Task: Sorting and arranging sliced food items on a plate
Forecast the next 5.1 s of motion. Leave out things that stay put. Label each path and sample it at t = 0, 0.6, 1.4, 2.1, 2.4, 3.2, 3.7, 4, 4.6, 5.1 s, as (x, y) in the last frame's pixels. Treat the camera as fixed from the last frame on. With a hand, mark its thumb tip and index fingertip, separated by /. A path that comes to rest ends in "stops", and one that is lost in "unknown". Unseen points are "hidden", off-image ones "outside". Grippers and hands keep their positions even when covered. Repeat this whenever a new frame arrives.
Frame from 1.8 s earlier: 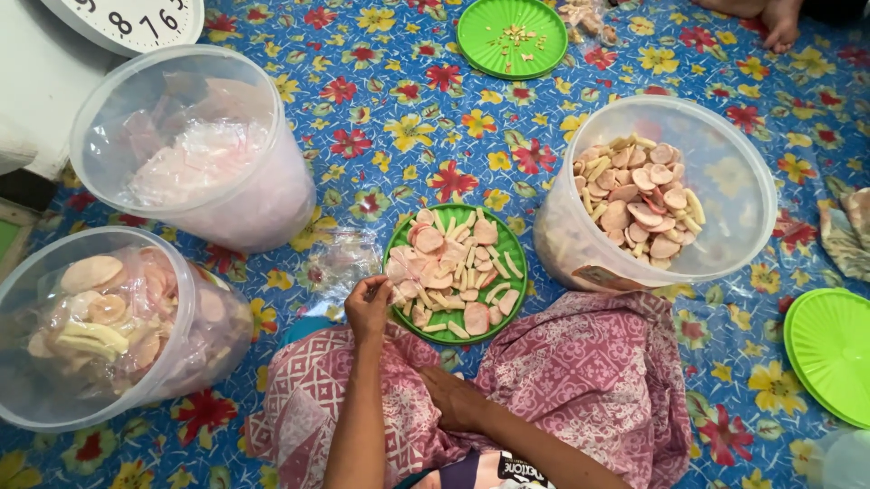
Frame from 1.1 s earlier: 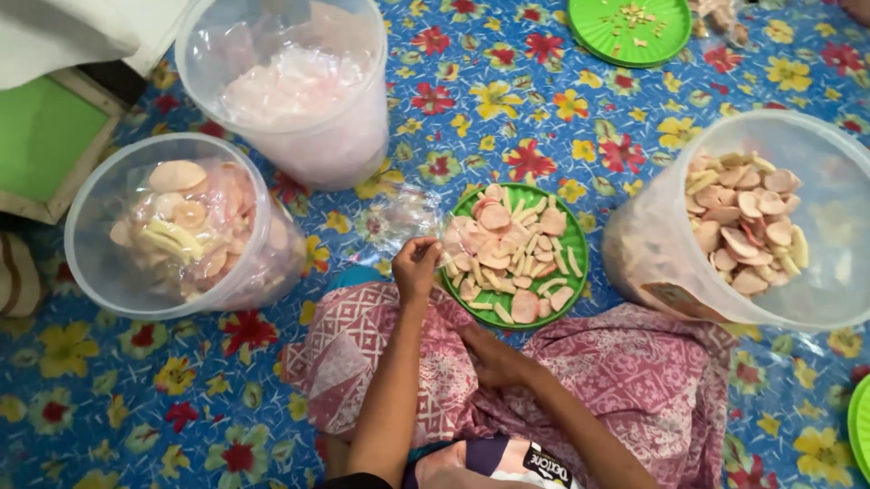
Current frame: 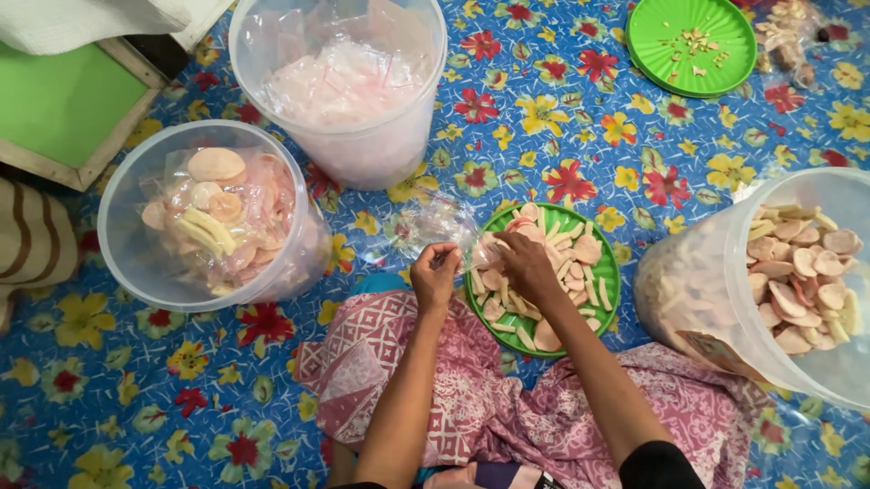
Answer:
small clear plastic bag: (474, 253) (509, 280) (533, 315) (535, 312) (537, 307) (523, 323) (517, 318) (514, 315) (516, 303) (515, 307)
pink oval slice: (498, 250) (547, 297) (546, 324) (547, 324) (552, 312) (535, 322) (527, 315) (520, 312) stops
left hand: (458, 253)/(455, 247) (495, 277)/(495, 268) (515, 307)/(518, 300) (526, 319)/(531, 272) (531, 318)/(531, 267) (528, 319)/(528, 310) (524, 298)/(523, 295) (522, 291)/(520, 286) (519, 288)/(516, 284) (517, 289)/(511, 284)
right hand: (503, 266)/(496, 254) (560, 305)/(566, 297) (564, 321)/(565, 313) (564, 317)/(567, 309) (548, 327)/(571, 298) (536, 331)/(547, 312) (534, 327)/(546, 308) (542, 312)/(545, 307) (538, 290)/(540, 288) (531, 286)/(535, 282)

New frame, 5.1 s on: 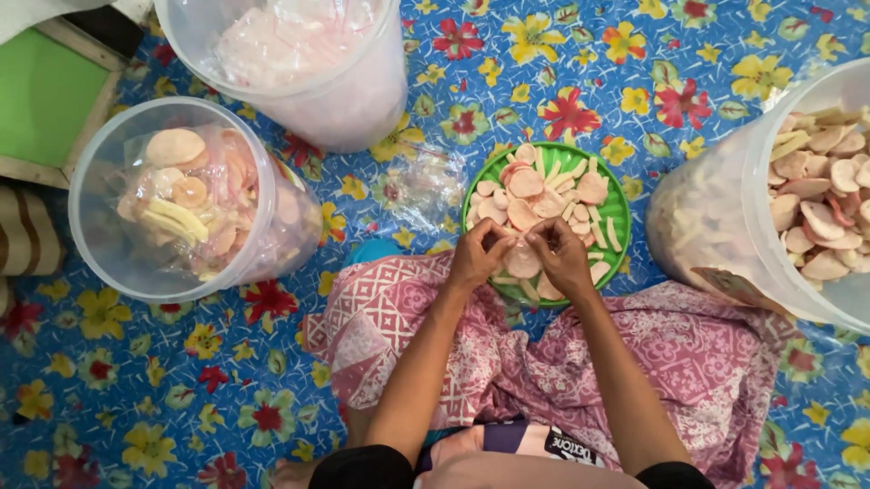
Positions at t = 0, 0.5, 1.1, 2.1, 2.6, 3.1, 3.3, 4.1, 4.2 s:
small clear plastic bag: (521, 259) (522, 259) (528, 277) (165, 191) (141, 191) stops
pink oval slice: (522, 259) (522, 262) (526, 284) (168, 187) (134, 191) stops
left hand: (515, 243)/(509, 238) (516, 249)/(515, 241) (517, 263)/(507, 266) (192, 204)/(132, 190) (429, 206)/(420, 196) (432, 208)/(418, 199) (433, 209)/(419, 199) (402, 193)/(398, 191) (394, 188)/(389, 185)
right hand: (530, 238)/(534, 233) (520, 250)/(534, 227) (535, 265)/(544, 267) (544, 285)/(543, 275) stops

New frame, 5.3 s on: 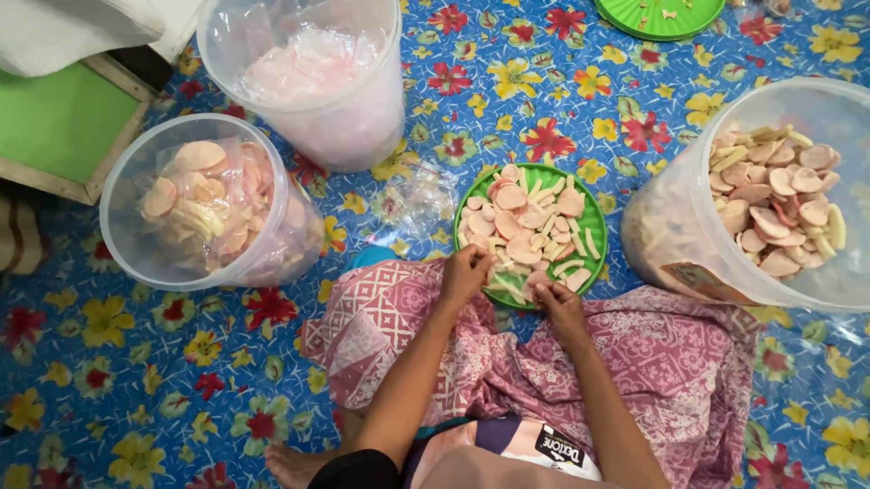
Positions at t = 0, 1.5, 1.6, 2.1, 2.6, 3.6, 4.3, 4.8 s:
small clear plastic bag: (508, 277) (531, 284) (530, 285) (522, 289) (521, 287) (523, 287) (509, 280) (486, 247)
left hand: (494, 260)/(492, 261) (525, 282)/(518, 279) (523, 285)/(516, 284) (508, 282)/(512, 272) (512, 285)/(518, 269) (515, 288)/(518, 270) (505, 274)/(504, 266) (477, 244)/(475, 239)
right hand: (540, 288)/(536, 284) (536, 286)/(542, 284) (533, 290)/(534, 288) (531, 293)/(535, 284) (532, 290)/(533, 279) (526, 288)/(526, 282) (516, 283)/(515, 275) (516, 237)/(518, 221)

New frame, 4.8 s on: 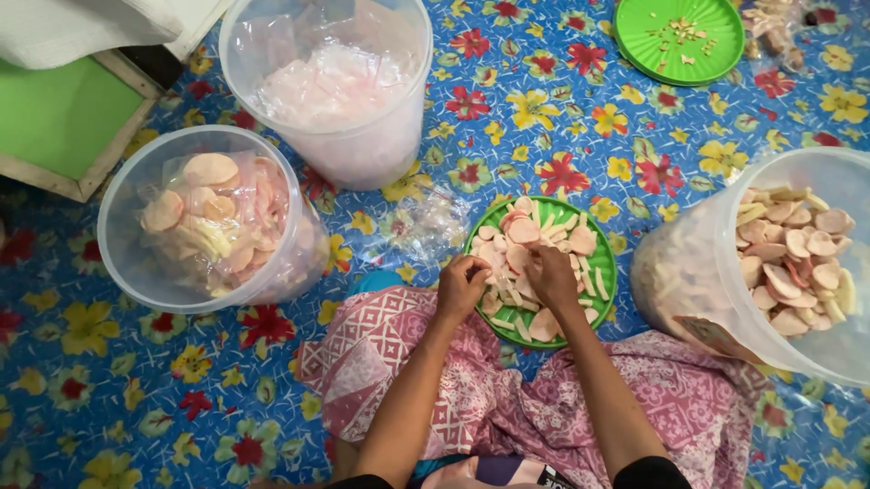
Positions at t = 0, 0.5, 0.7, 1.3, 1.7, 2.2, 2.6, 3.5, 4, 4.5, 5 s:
small clear plastic bag: (499, 278) (506, 282) (513, 290) (523, 299) (521, 296) (519, 289) (518, 292) (517, 319) (519, 330) stops
pink oval slice: (536, 257) (537, 272) (532, 288) (526, 305) (524, 302) (521, 287) (519, 292) (518, 325) (522, 334) (522, 323) (518, 329)
left hand: (490, 275)/(489, 270) (495, 276)/(493, 271) (501, 284)/(500, 279) (511, 301)/(510, 291) (517, 311)/(521, 274) (519, 295)/(519, 271) (514, 290)/(520, 270) (516, 323)/(520, 310) (516, 328)/(522, 317) (525, 314)/(526, 304) (523, 314)/(517, 312)
right hand: (527, 268)/(530, 252) (541, 270)/(543, 264) (539, 283)/(540, 276) (532, 301)/(535, 291) (534, 298)/(541, 289) (519, 307)/(541, 273) (531, 305)/(538, 296) (536, 308)/(543, 295) (537, 309)/(543, 301) (543, 309)/(546, 300) (532, 315)/(532, 309)

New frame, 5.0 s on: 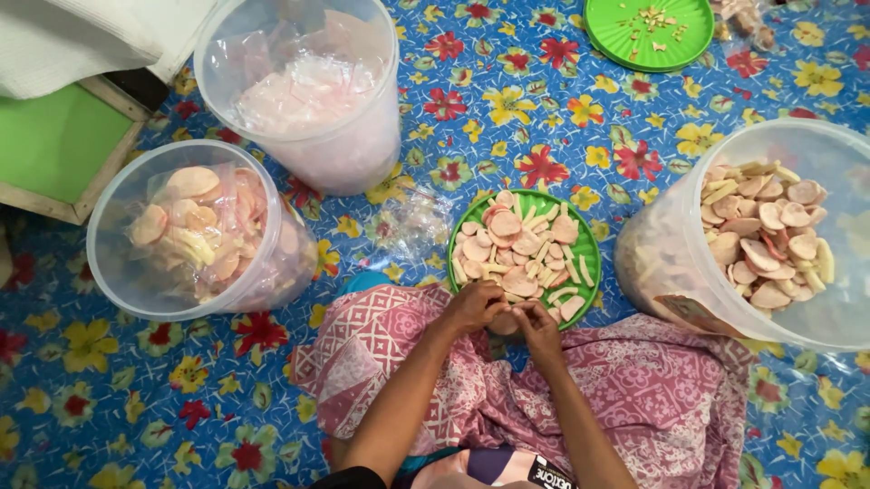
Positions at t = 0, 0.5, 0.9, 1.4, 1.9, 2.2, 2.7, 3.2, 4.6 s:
small clear plastic bag: (504, 322) (508, 321) (509, 326) (508, 329) (515, 305) (399, 220) (201, 214) stops
pink oval slice: (504, 323) (508, 324) (508, 326) (507, 327) (514, 297) (400, 213) (202, 210) stops
left hand: (506, 308)/(500, 307) (505, 320)/(505, 311) (507, 321)/(507, 313) (507, 318)/(503, 317) (497, 305)/(494, 302) (370, 240)/(353, 223) (274, 252)/(235, 239) (424, 250)/(413, 235) (494, 309)/(493, 286)
right hand: (515, 308)/(515, 303) (522, 312)/(522, 310) (519, 320)/(518, 317) (517, 320)/(517, 320) (535, 310)/(529, 314) (529, 311)/(527, 310) (527, 312)/(526, 310) (526, 311)/(525, 310) (530, 307)/(519, 301)

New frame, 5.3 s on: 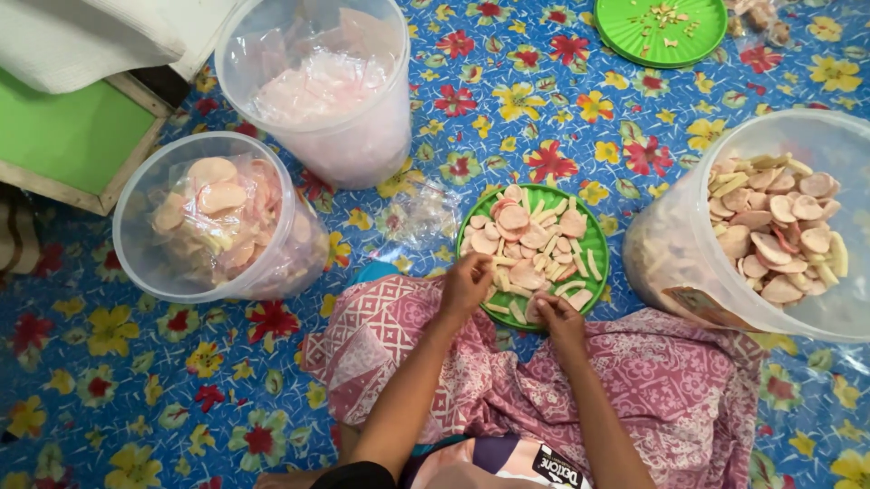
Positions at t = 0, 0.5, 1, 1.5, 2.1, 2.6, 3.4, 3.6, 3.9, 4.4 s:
small clear plastic bag: (508, 288) (525, 304) (526, 306) (526, 310) (519, 296) (525, 300) (492, 276) (469, 257) stops
left hand: (491, 276)/(493, 263) (528, 305)/(522, 297) (522, 299)/(515, 298) (525, 308)/(514, 307) (502, 293)/(506, 282) (514, 307)/(518, 284) (489, 270)/(486, 260) (462, 249)/(456, 241) stops
right hand: (540, 302)/(539, 295) (525, 310)/(525, 306) (529, 304)/(533, 303) (530, 314)/(526, 310) (530, 311)/(534, 300) (531, 317)/(527, 309) (529, 307)/(525, 297) (533, 283)/(531, 274) (529, 235)/(532, 224) (541, 225)/(555, 208)

